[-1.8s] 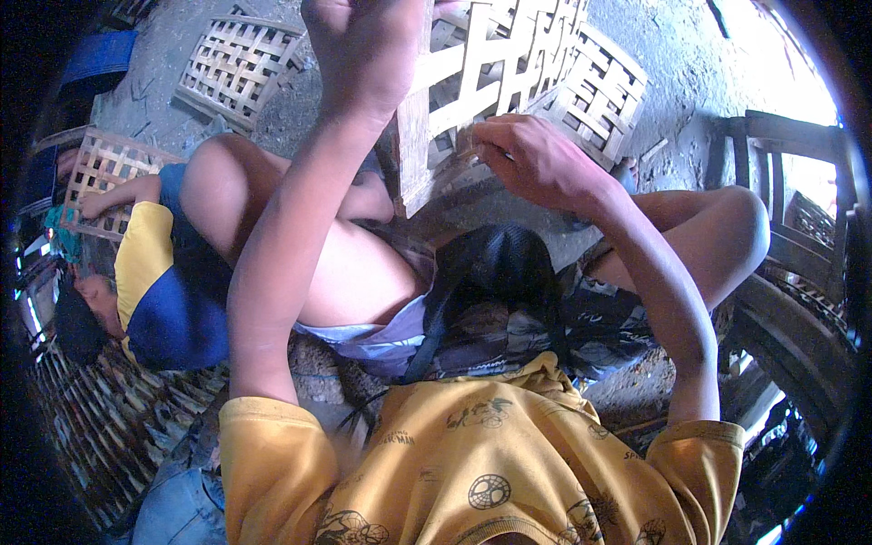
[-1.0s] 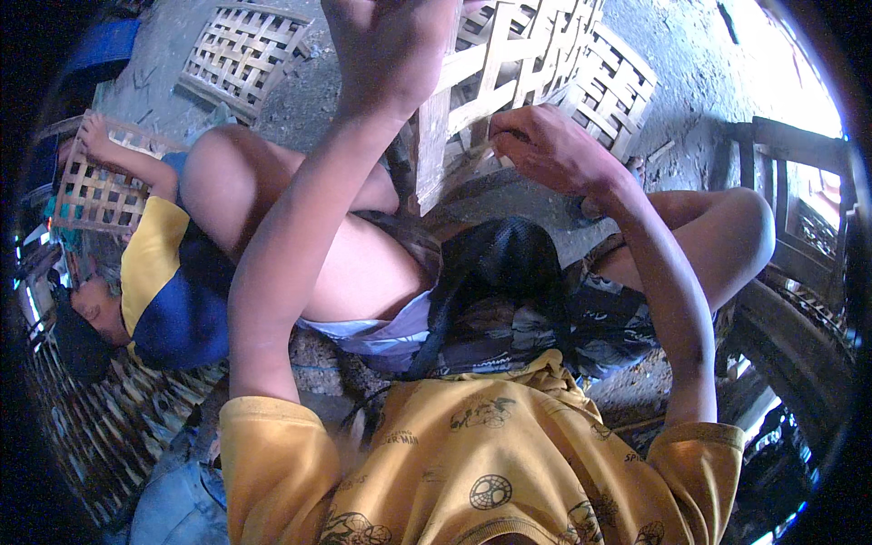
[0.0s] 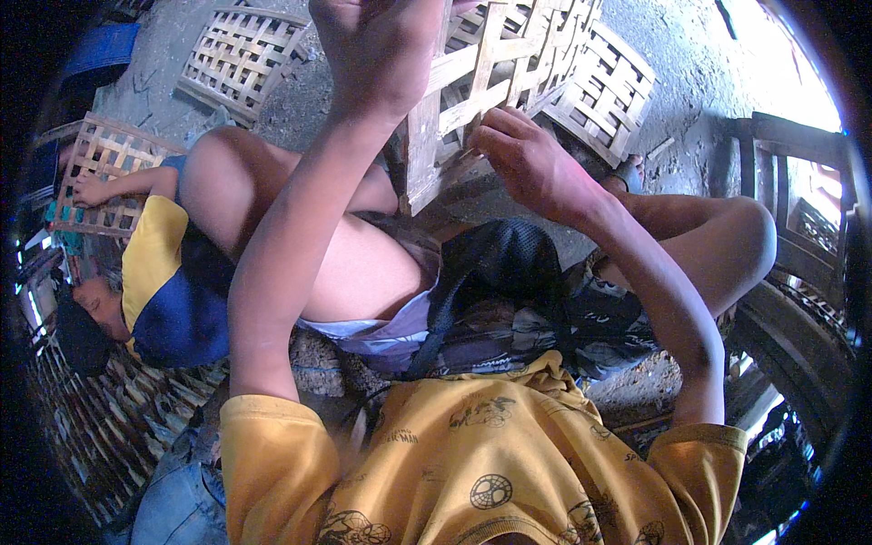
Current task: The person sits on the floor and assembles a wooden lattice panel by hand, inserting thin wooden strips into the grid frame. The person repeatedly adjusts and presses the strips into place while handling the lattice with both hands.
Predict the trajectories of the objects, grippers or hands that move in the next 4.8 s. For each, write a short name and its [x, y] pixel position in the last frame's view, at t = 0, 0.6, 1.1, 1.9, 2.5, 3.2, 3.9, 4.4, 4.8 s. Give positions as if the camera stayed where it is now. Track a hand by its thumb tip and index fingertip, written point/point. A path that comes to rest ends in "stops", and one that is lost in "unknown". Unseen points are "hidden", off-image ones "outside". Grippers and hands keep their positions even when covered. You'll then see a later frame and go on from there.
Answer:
small thin wooden strip: [465, 155] [462, 158] [461, 161] [469, 160] [491, 144] [471, 152] [501, 179] [527, 200] [510, 145]
right hand: [489, 156]/[478, 147] [476, 158]/[465, 149] [475, 159]/[469, 166] [481, 166]/[472, 163] [477, 152]/[489, 146] [474, 158]/[486, 158] [490, 167]/[479, 148] [526, 200]/[533, 189] [517, 148]/[518, 142]

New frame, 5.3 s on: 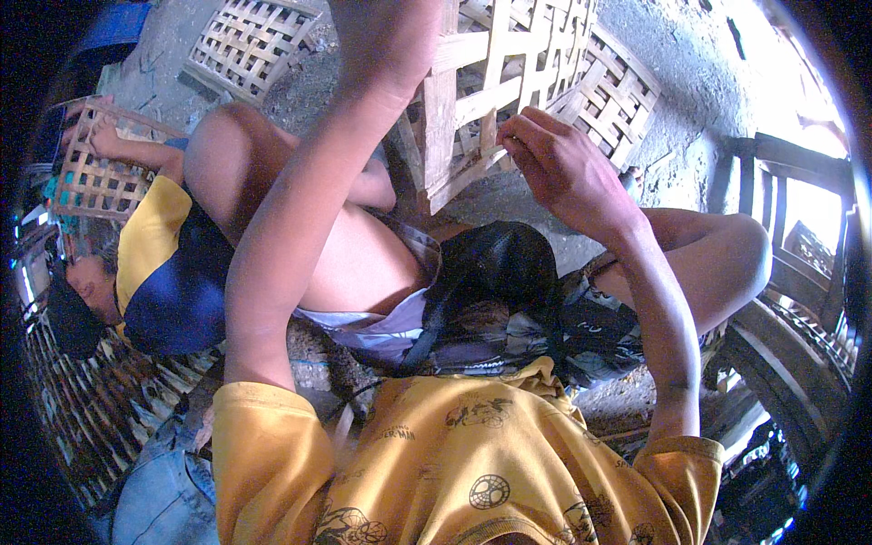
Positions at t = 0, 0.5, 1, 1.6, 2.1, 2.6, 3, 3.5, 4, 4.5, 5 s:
small thin wooden strip: [505, 140] [488, 156] [496, 154] [500, 182] [500, 177] [500, 157] [492, 145] [489, 148] stops
right hand: [512, 144]/[513, 139] [499, 154]/[498, 153] [510, 148]/[507, 145] [501, 194]/[511, 175] [496, 201]/[527, 176] [514, 156]/[514, 146] [517, 147]/[509, 131] [521, 144]/[504, 125] [505, 148]/[493, 134] [500, 148]/[496, 147] [504, 144]/[498, 135]

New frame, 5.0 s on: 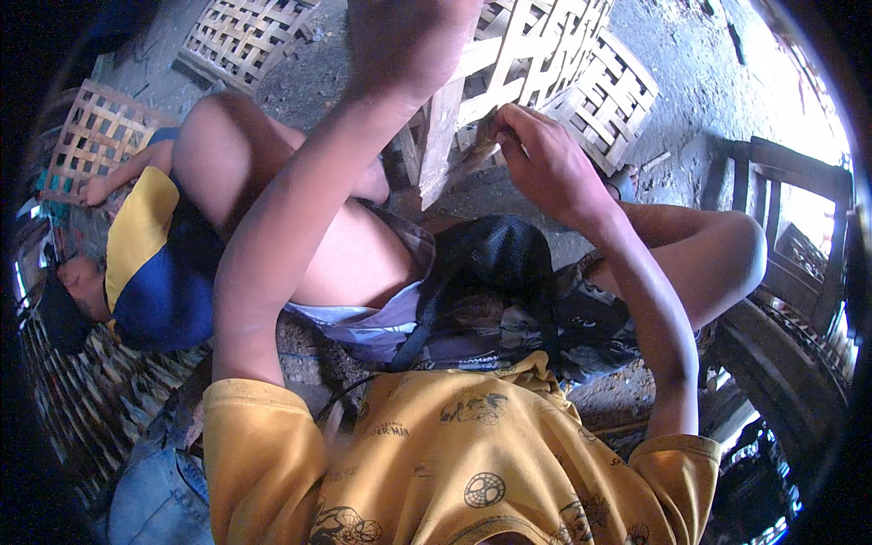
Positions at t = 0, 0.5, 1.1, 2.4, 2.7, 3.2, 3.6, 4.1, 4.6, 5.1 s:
woven wooden lattice panel: [526, 49] [520, 46] [527, 49] [529, 57] [535, 57] [524, 56] [525, 59] [524, 60] [523, 66] [514, 64]
small thin wooden strip: [484, 143] [472, 150] [478, 155] [474, 159] [475, 161] [491, 151] [489, 154] [486, 157] [477, 159] [498, 157]
right hand: [502, 137]/[496, 128] [490, 152]/[478, 131] [492, 154]/[493, 155] [481, 161]/[481, 170] [484, 161]/[482, 168] [500, 154]/[496, 142] [499, 164]/[485, 148] [498, 156]/[487, 150] [491, 162]/[482, 162] [509, 152]/[499, 146]

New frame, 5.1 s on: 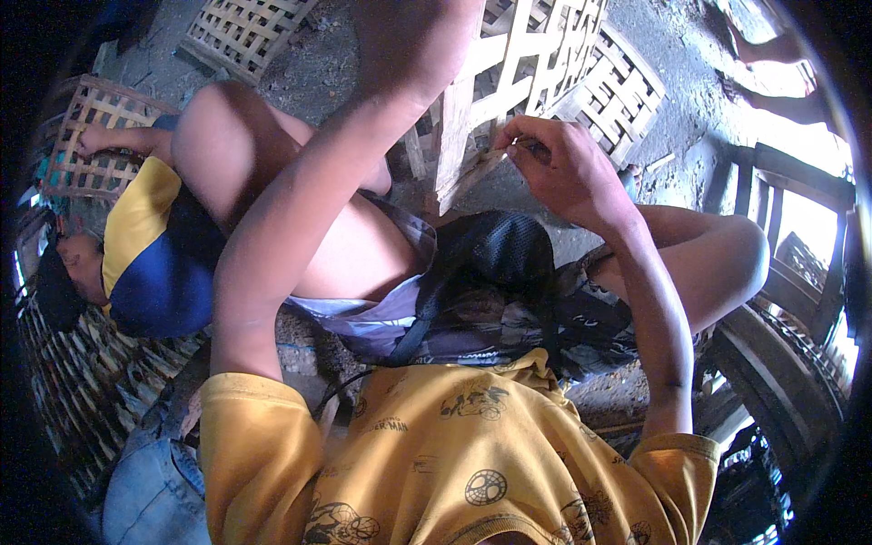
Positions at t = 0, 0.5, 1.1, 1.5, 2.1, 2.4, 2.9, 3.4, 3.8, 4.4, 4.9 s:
woven wooden lattice panel: [526, 57] [528, 55] [525, 52] [526, 52] [521, 52] [519, 50] [518, 50] [526, 50] [544, 24] [567, 22] [591, 29]
small thin wooden strip: [504, 151] hidden hidden hidden hidden hidden hidden [537, 121] [542, 103] hidden hidden
right hand: [516, 147]/[506, 140] [514, 151]/[502, 142] [522, 145]/[510, 138] [517, 150]/[503, 139] [512, 149]/[505, 142] [564, 128]/[553, 121] [544, 129]/[537, 122] [549, 123]/[544, 123] [558, 108]/[556, 104] [677, 61]/[667, 48] [573, 67]/[607, 5]

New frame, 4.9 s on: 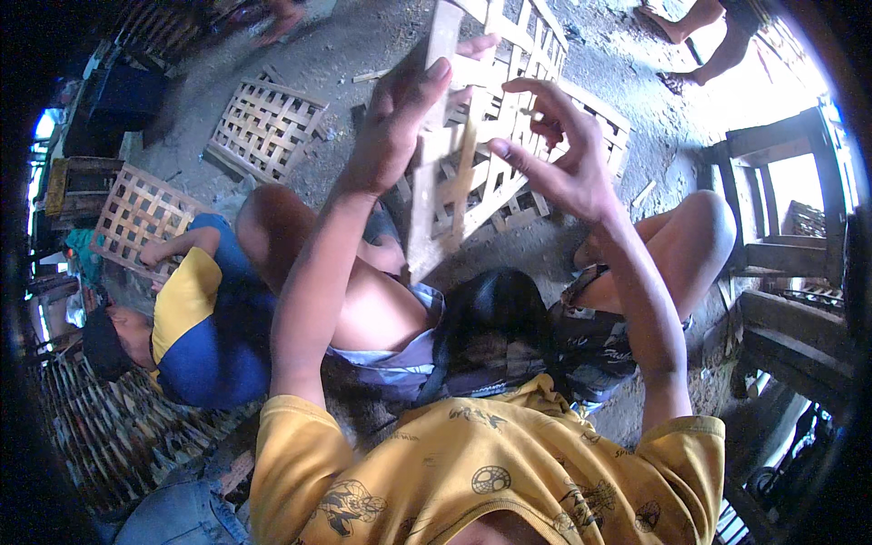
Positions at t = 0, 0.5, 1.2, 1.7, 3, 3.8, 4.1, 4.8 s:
woven wooden lattice panel: [490, 116] [489, 114] [623, 64] [618, 74] [616, 77] [612, 72] [603, 68] [597, 70]
small thin wooden strip: hidden hidden hidden [503, 103] hidden [489, 102] [488, 108] [482, 129]
left hand: [446, 63]/[479, 39] [433, 44]/[478, 29] [471, 66]/[480, 77] [480, 68]/[489, 80] [460, 67]/[474, 74] stops
right hand: [491, 146]/[509, 87] [452, 159]/[463, 115] [559, 55]/[591, 48] [512, 113]/[505, 93] [516, 129]/[510, 123] [509, 114]/[497, 102] [513, 113]/[500, 102] [503, 129]/[494, 119]

